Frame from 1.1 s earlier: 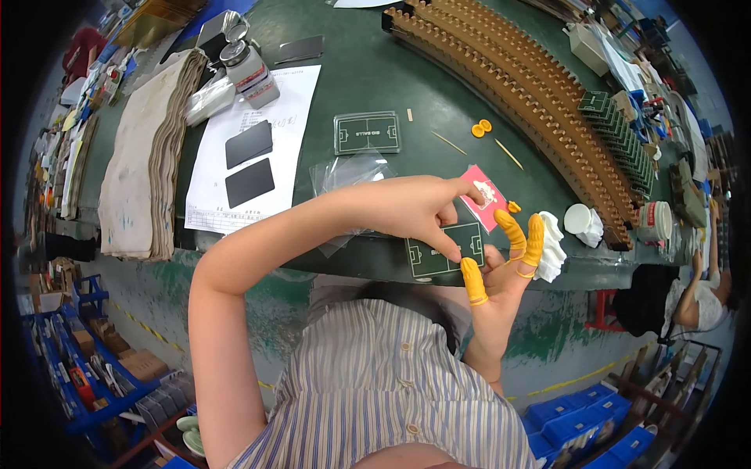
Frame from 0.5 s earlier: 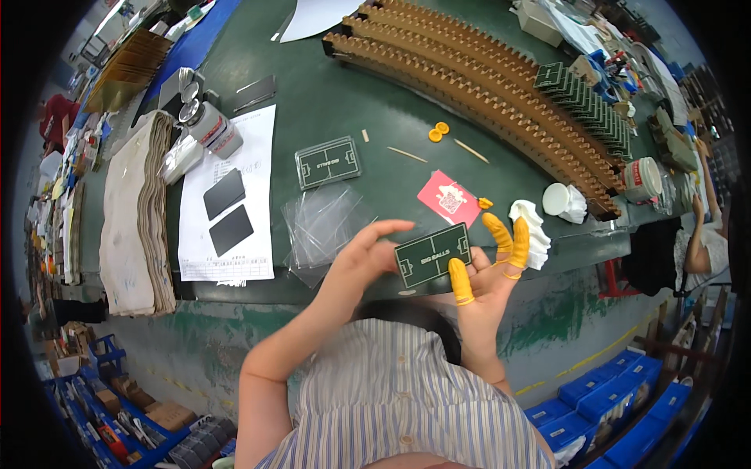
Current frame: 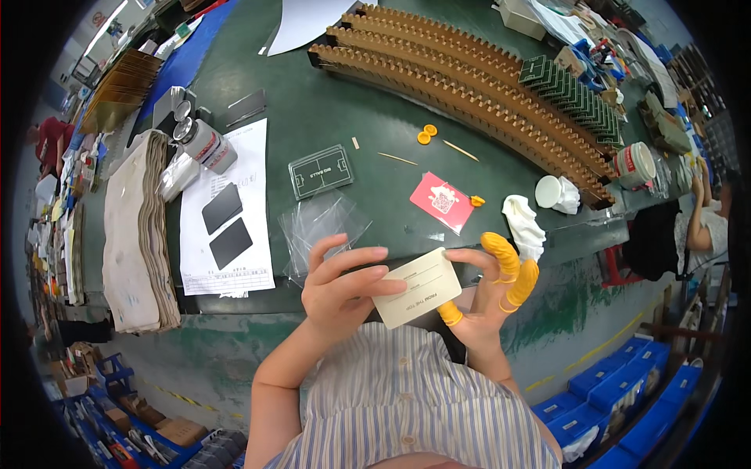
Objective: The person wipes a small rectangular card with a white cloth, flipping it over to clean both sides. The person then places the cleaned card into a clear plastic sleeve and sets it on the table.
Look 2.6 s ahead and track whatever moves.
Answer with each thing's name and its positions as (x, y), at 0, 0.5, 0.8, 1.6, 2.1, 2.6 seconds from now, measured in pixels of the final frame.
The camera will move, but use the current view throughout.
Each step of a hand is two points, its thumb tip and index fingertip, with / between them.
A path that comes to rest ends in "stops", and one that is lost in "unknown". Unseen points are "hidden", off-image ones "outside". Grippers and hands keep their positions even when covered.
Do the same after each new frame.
left hand: (385, 281)/(390, 271) (381, 279)/(379, 260) (388, 285)/(384, 270) (396, 283)/(370, 245) (391, 284)/(374, 249) (395, 290)/(391, 278)
right hand: (431, 291)/(502, 248) (428, 297)/(441, 278) (429, 303)/(434, 287) (435, 297)/(449, 286) (443, 286)/(523, 258) (449, 284)/(532, 244)

